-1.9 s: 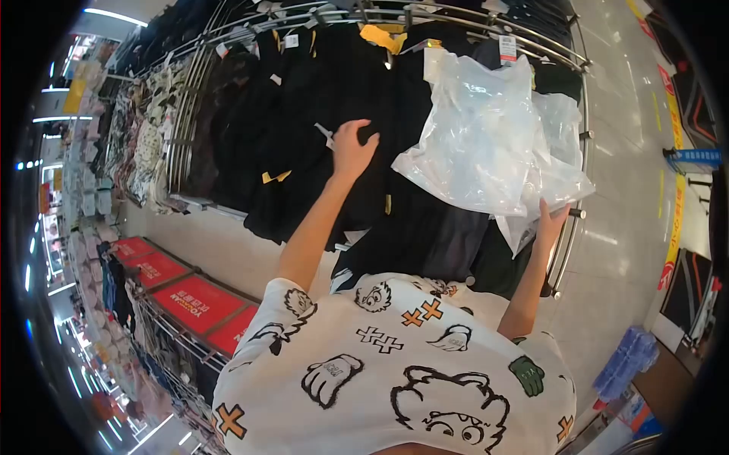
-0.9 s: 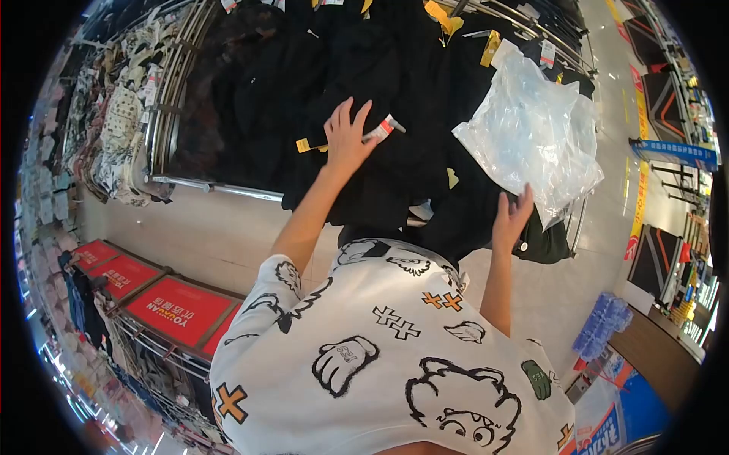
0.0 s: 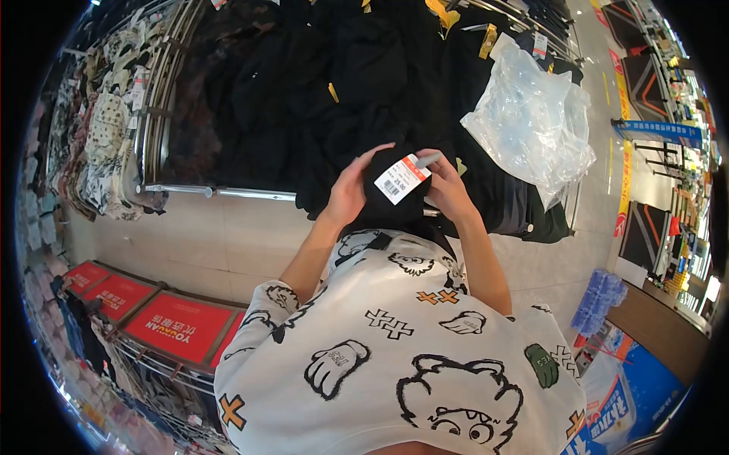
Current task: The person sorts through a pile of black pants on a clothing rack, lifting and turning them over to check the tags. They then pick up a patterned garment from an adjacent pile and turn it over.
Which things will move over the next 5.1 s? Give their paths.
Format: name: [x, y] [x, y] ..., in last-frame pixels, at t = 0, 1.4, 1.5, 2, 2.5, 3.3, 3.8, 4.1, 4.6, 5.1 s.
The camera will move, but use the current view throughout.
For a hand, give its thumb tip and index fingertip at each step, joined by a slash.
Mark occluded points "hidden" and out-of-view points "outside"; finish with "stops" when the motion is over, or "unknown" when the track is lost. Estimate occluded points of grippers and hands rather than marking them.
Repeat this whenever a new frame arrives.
black pants with tags: [390, 196] [363, 179] [361, 176] [368, 180] [375, 177] [364, 159] [367, 167] [350, 170] [343, 184] [361, 187]
left hand: [359, 158]/[388, 144] [331, 142]/[342, 132] [318, 139]/[326, 128] [340, 156]/[334, 141] [355, 176]/[350, 163] [314, 115]/[299, 105] [338, 117]/[320, 110] [417, 155]/[413, 150] [321, 155]/[310, 134] [355, 152]/[357, 138]
right hand: [422, 175]/[417, 151] [371, 200]/[380, 169] [377, 186]/[389, 164] [384, 187]/[391, 168] [389, 194]/[402, 165] [407, 159]/[415, 139] [424, 128]/[428, 126] [364, 171]/[376, 131] [357, 174]/[363, 145] [359, 159]/[362, 142]

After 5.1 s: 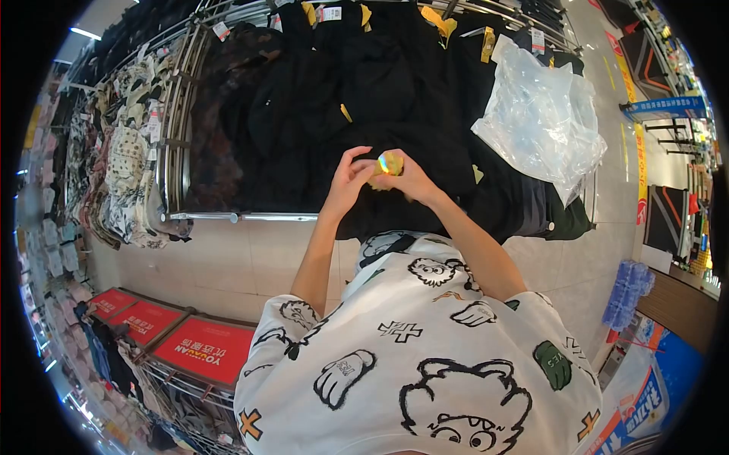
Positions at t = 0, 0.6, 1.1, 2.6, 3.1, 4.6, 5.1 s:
black pants with tags: [382, 202] [397, 200] [412, 176] [553, 211] [524, 175] [473, 131] [463, 140]
left hand: [373, 170]/[373, 155] [391, 186]/[422, 150] [404, 146]/[391, 131] [464, 269]/[449, 271] [488, 216]/[502, 247] [466, 213]/[457, 196] [479, 200]/[473, 177]
right hand: [377, 175]/[379, 159] [424, 190]/[415, 172] [450, 141]/[458, 128] [661, 151]/[653, 133] [617, 113]/[603, 103] [470, 15]/[475, 1] [458, 65]/[456, 44]

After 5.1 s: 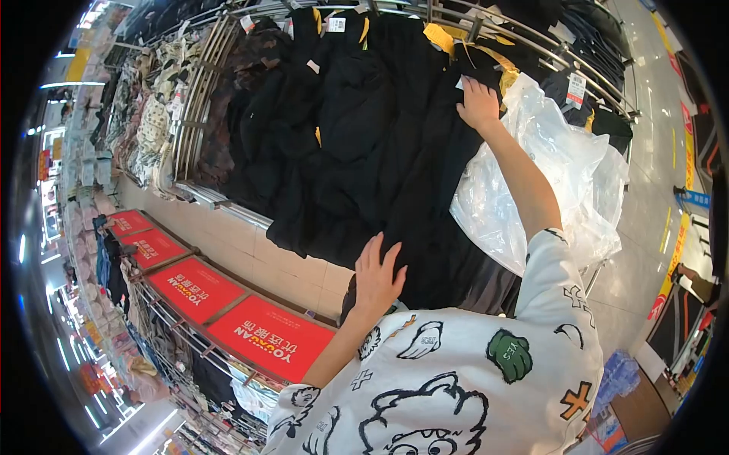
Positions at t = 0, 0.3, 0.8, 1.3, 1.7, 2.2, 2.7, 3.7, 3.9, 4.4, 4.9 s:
black pants with tags: [431, 193] [436, 197] [430, 201] [425, 176] stops
black pants with tags: [353, 114] [353, 114] [353, 114] [353, 114] [353, 114] [345, 124] [313, 186] [273, 201] [295, 208] [305, 212] [292, 214]
left hand: [402, 268]/[399, 245] [414, 281]/[418, 259] [412, 286]/[413, 266] [386, 266]/[388, 258] [332, 144]/[328, 126] [319, 104]/[326, 104] [320, 237]/[323, 241] [248, 180]/[264, 191] [289, 187]/[314, 194] [296, 190]/[308, 178] [272, 174]/[276, 156]
right hand: [458, 102]/[461, 76] [442, 115]/[438, 92] [460, 108]/[464, 80] [381, 232]/[391, 199] [379, 224]/[396, 194] [373, 224]/[391, 199] [354, 199]/[384, 188] [299, 221]/[327, 182] [289, 217]/[324, 179] [329, 208]/[343, 201] [320, 221]/[346, 206]

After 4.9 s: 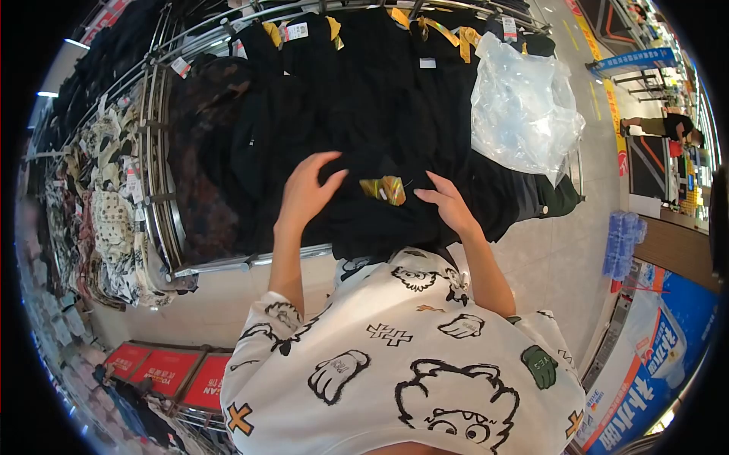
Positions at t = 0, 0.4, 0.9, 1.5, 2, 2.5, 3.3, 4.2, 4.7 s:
black pants with tags: [378, 205] [386, 217] [375, 199] [375, 207] [388, 212] [463, 232] [526, 232] [513, 217] [504, 215]
left hand: [342, 173]/[336, 155] [396, 183]/[402, 173] [344, 145]/[349, 135] [328, 142]/[333, 135] [342, 156]/[340, 151] [464, 238]/[465, 218] [524, 250]/[520, 227] [501, 218]/[506, 203] [486, 216]/[483, 195]
right hand: [417, 192]/[420, 173] [407, 204]/[407, 177] [422, 195]/[421, 183] [408, 223]/[403, 214] [438, 219]/[442, 209] [510, 225]/[499, 222] [558, 220]/[547, 214] [551, 194]/[536, 185] [540, 197]/[532, 174]

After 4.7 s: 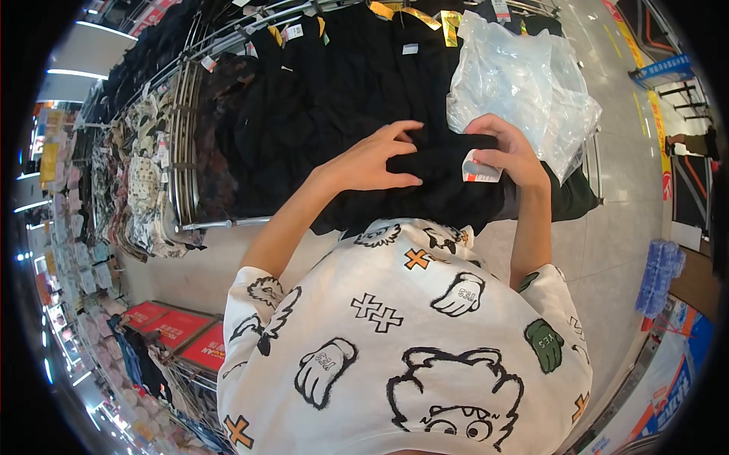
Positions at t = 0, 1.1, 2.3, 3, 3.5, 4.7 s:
black pants with tags: [435, 182] [419, 176] [398, 135] [429, 136] [411, 136] [469, 144]
left hand: [410, 181]/[410, 158] [414, 152]/[408, 131] [381, 61]/[386, 54] [315, 180]/[328, 183] [307, 160]/[297, 146] [440, 118]/[446, 125]
right hand: [477, 159]/[465, 132] [431, 153]/[434, 126] [427, 96]/[420, 68] [576, 38]/[566, 40] [524, 66]/[526, 73] [606, 73]/[590, 51]

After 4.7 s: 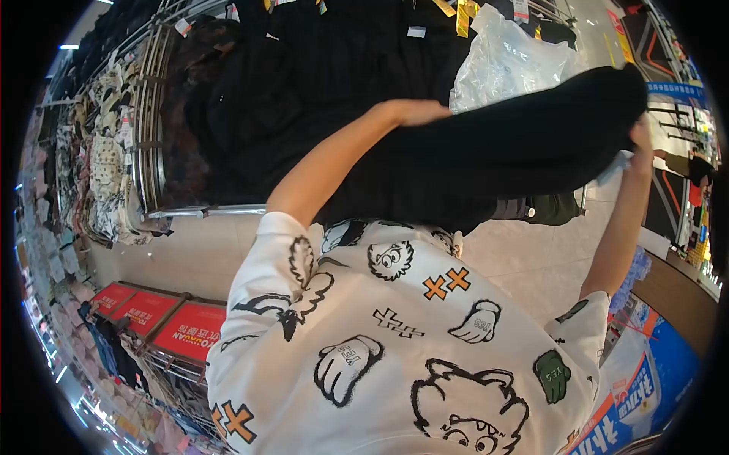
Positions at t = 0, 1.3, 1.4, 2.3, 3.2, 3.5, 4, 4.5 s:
black pants with tags: [478, 154] [441, 133] [441, 136] [447, 106] [414, 98] [412, 105] [410, 111] [410, 111]
left hand: [449, 118]/[452, 125] [409, 101]/[400, 99] [446, 77]/[425, 56] [462, 46]/[451, 43] [429, 151]/[403, 133] [425, 188]/[422, 181] [433, 214]/[425, 203] [370, 178]/[364, 164]
right hand: [633, 123]/[621, 91] [495, 35]/[480, 19] [479, 43]/[459, 32] outside outside [410, 9]/outside [441, 136]/[434, 101] [414, 179]/[406, 150]

